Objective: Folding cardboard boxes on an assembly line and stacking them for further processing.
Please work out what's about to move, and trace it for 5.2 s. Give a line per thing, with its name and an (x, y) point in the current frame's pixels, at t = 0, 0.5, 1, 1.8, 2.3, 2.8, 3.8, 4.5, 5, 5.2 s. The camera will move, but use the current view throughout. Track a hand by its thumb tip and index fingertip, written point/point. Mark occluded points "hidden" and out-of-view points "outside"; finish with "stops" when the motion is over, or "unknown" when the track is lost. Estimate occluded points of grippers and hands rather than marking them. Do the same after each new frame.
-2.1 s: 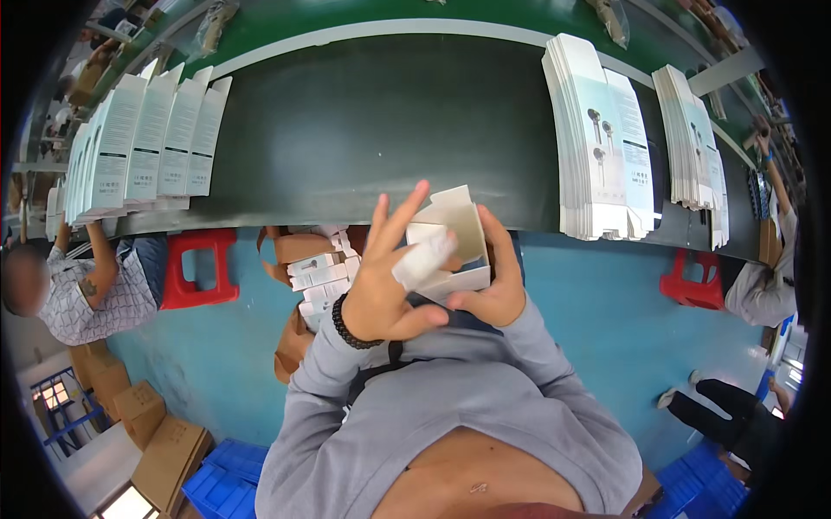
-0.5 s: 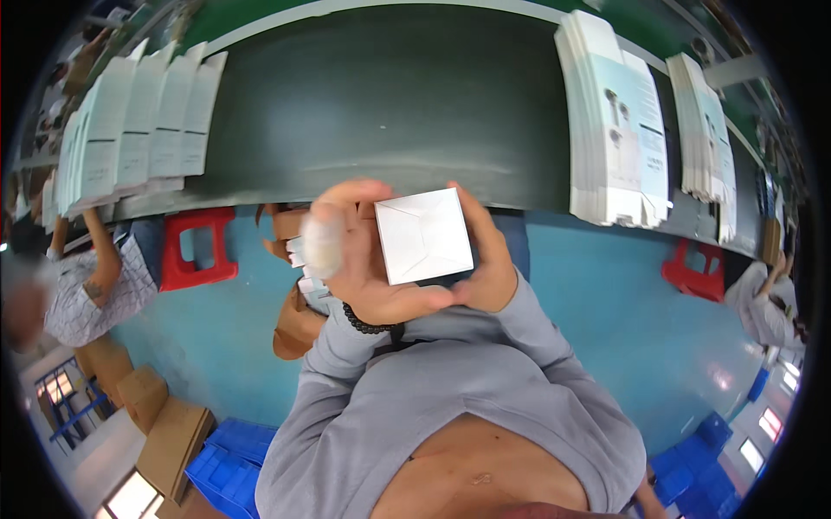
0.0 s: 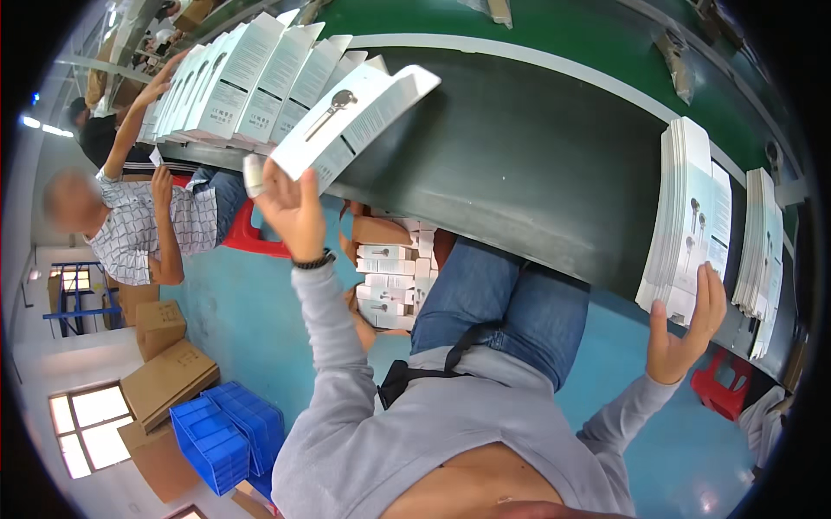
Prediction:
white and teal printed carton: (344, 126) (330, 106) stops
white and teal printed carton: (699, 227) (703, 232) (497, 275) (565, 274) (537, 247) (545, 285) (485, 283) (381, 157) (312, 101) (315, 102)
white and teal printed carton: hidden hidden (705, 235) (705, 235) (705, 235) (705, 235) (705, 235) (705, 235) (705, 235) (716, 252)
left hand: (305, 177)/(247, 165) (356, 157)/(286, 158) (497, 326)/(539, 300) (537, 287)/(515, 213) (540, 334)/(521, 219) (548, 326)/(567, 261) (555, 344)/(575, 287) (291, 225)/(222, 177) (292, 165)/(240, 173) (160, 264)/(112, 236)
right hand: (645, 310)/(698, 269) (703, 341)/(716, 317) (581, 324)/(564, 314) (569, 295)/(575, 262) (592, 322)/(602, 245) (535, 326)/(577, 251) (530, 285)/(536, 267) (612, 302)/(668, 253) (649, 330)/(672, 290) (670, 340)/(680, 308)

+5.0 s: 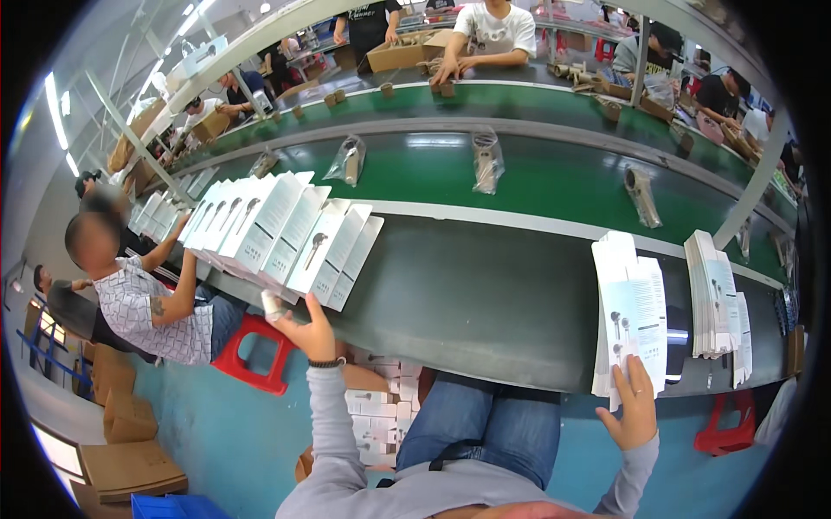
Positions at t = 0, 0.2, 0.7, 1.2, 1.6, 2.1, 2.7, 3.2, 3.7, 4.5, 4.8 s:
white and teal printed carton: (632, 322) (646, 322) (634, 320) (566, 345) (456, 410) (506, 369) (512, 347) (479, 372) (477, 400) (446, 399) (424, 398)
left hand: (307, 297)/(265, 293) (213, 331)/(175, 296) (216, 470)/(179, 438) (483, 485)/(470, 401) (469, 449)/(514, 419) (488, 381)/(463, 330) (481, 384)/(477, 310) (476, 426)/(454, 350) (489, 408)/(493, 360) (492, 403)/(497, 382) (509, 432)/(513, 383)
right hand: (610, 410)/(621, 370) (631, 410)/(631, 380) (650, 390)/(650, 370) (637, 419)/(643, 400) (546, 411)/(538, 397) (509, 390)/(524, 363) (528, 353)/(537, 324) (497, 408)/(519, 339) (495, 420)/(517, 350) (512, 388)/(502, 374) (490, 391)/(501, 380)

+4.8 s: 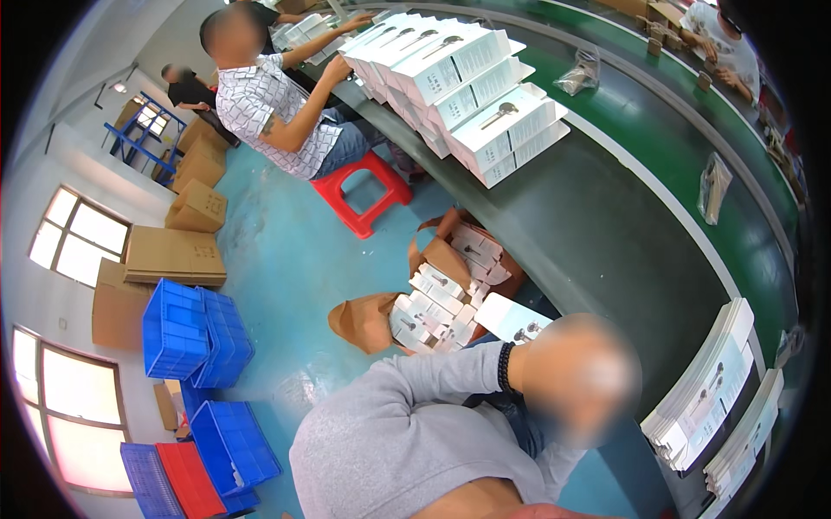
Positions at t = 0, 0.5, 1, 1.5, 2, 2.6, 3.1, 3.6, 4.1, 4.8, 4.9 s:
white and teal printed carton: (532, 332) (532, 341) (557, 353) (554, 350) (500, 98) (489, 102) stops
white and teal printed carton: (710, 387) (710, 387) (710, 387) (710, 387) (710, 387) (726, 402) (602, 338) (615, 395) (618, 361) (608, 383) (610, 399)
left hand: (580, 418)/(621, 377) (582, 423)/(623, 387) (557, 432)/(617, 364) (542, 426)/(579, 285) (468, 140)/(405, 100) (484, 145)/(432, 104) (562, 369)/(617, 372) (607, 402)/(635, 374) (593, 366)/(611, 344) (571, 411)/(627, 334) (570, 411)/(632, 352)
right hand: (584, 364)/(598, 360) (589, 370)/(604, 356) (580, 362)/(597, 329) (524, 387)/(593, 329) (651, 418)/(704, 402) (681, 470)/(695, 464) (653, 413)/(644, 395) (585, 421)/(618, 387) (607, 406)/(608, 387) (584, 416)/(641, 380) (581, 419)/(636, 380)

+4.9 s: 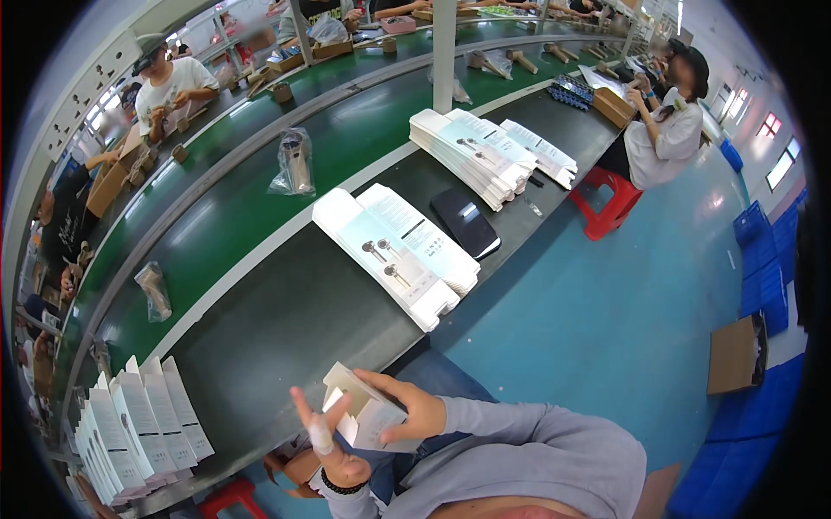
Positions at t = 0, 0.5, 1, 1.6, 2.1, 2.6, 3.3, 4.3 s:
white and teal printed carton: (364, 410) (367, 418) (343, 429) (319, 473) (332, 455) (263, 488) (117, 437) (118, 433)
white and teal printed carton: (396, 253) (396, 253) (396, 253) (396, 253) (396, 253) (396, 253) (403, 242) (348, 396)
left hand: (350, 475)/(311, 399) (361, 436)/(342, 395) (362, 439)/(308, 420) (374, 457)/(338, 431) (367, 464)/(307, 429) (275, 515)/(207, 472) (145, 459)/(125, 489) (378, 457)/(362, 416)
right hand: (379, 442)/(355, 370) (370, 439)/(353, 382) (366, 433)/(349, 407) (343, 437)/(338, 426) (349, 434)/(338, 403) (366, 489)/(318, 414) (461, 308)/(438, 290) (433, 362)/(420, 359)

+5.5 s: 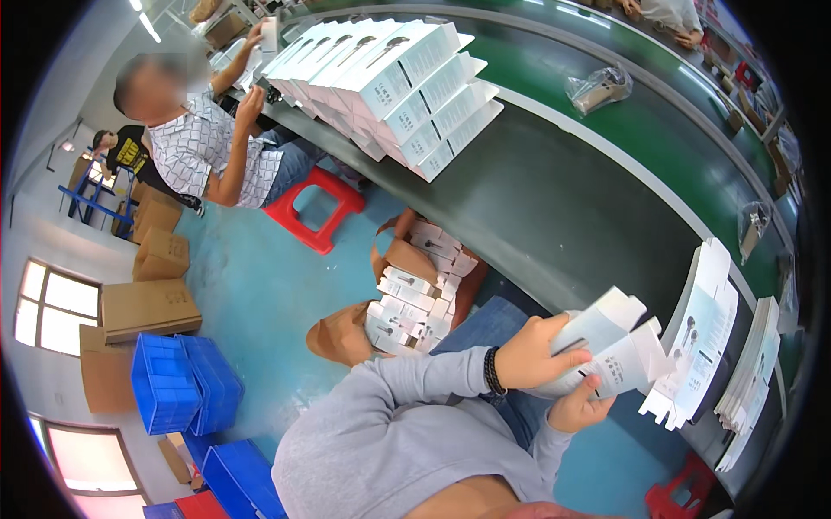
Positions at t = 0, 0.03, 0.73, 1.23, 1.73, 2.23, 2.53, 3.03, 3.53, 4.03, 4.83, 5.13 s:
white and teal printed carton: (602, 348) (601, 346) (596, 362) (575, 375) (541, 367) (559, 373) (558, 376) (554, 346) (463, 162) (508, 168) stops
white and teal printed carton: (695, 335) (695, 335) (695, 335) (695, 335) (695, 335) (695, 335) (695, 335) (695, 335) (693, 339) (698, 391) (562, 357) (565, 353)
left hand: (582, 367)/(591, 329) (582, 365)/(590, 324) (567, 404)/(593, 338) (572, 393)/(596, 359) (571, 389)/(590, 378) (552, 404)/(589, 368) (537, 442)/(591, 365) (543, 394)/(583, 293) (432, 193)/(398, 161) (500, 237)/(463, 183) (532, 376)/(564, 324) (563, 367)/(567, 306)
right hand: (595, 378)/(610, 363) (595, 379)/(610, 363) (573, 409)/(611, 348) (584, 410)/(612, 356) (601, 398)/(592, 367) (578, 380)/(589, 362) (555, 377)/(567, 349) (523, 380)/(578, 336) (620, 408)/(669, 376) (677, 452)/(685, 442) (601, 414)/(605, 378) (586, 381)/(589, 373)

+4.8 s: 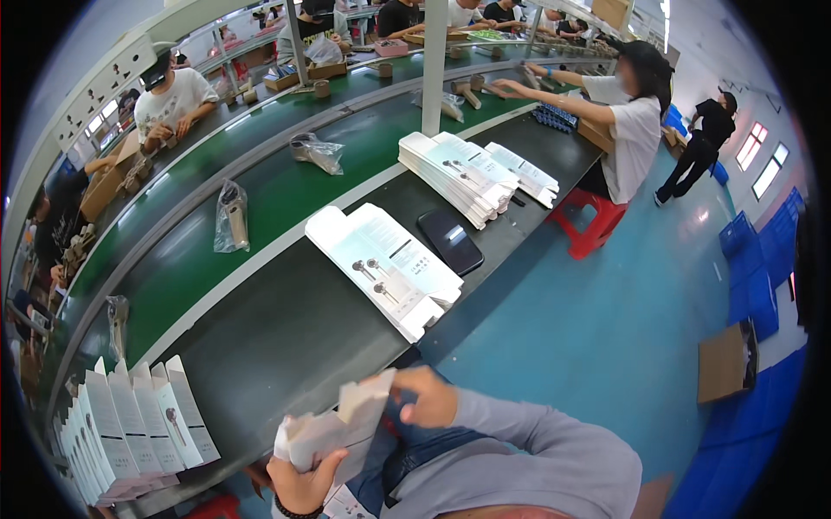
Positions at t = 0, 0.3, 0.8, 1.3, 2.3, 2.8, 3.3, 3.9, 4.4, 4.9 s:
white and teal printed carton: (338, 431) (345, 419) (348, 412) (347, 400) (361, 427) (350, 424) (319, 433) (167, 419) (169, 410) (169, 410)
white and teal printed carton: (383, 266) (383, 266) (383, 266) (383, 266) (383, 266) (383, 266) (383, 266) (383, 266) (393, 277) (344, 428)
white and teal printed carton: hidden hidden hidden hidden hidden hidden hidden hidden (365, 302) (360, 337)
left hand: (351, 458)/(308, 422) (349, 430)/(303, 408) (323, 428)/(271, 407) (371, 439)/(308, 398) (379, 433)/(333, 416) (420, 446)/(330, 412) (372, 472)/(274, 431) (191, 452)/(157, 467) (298, 434)/(224, 453) (369, 460)/(341, 415)
right hand: (392, 411)/(368, 393) (371, 408)/(370, 400) (365, 401)/(359, 393) (382, 427)/(355, 356) (372, 422)/(364, 409) (363, 421)/(362, 406) (373, 461)/(337, 404) (437, 342)/(414, 308) (478, 324)/(470, 319) (391, 397)/(388, 392)

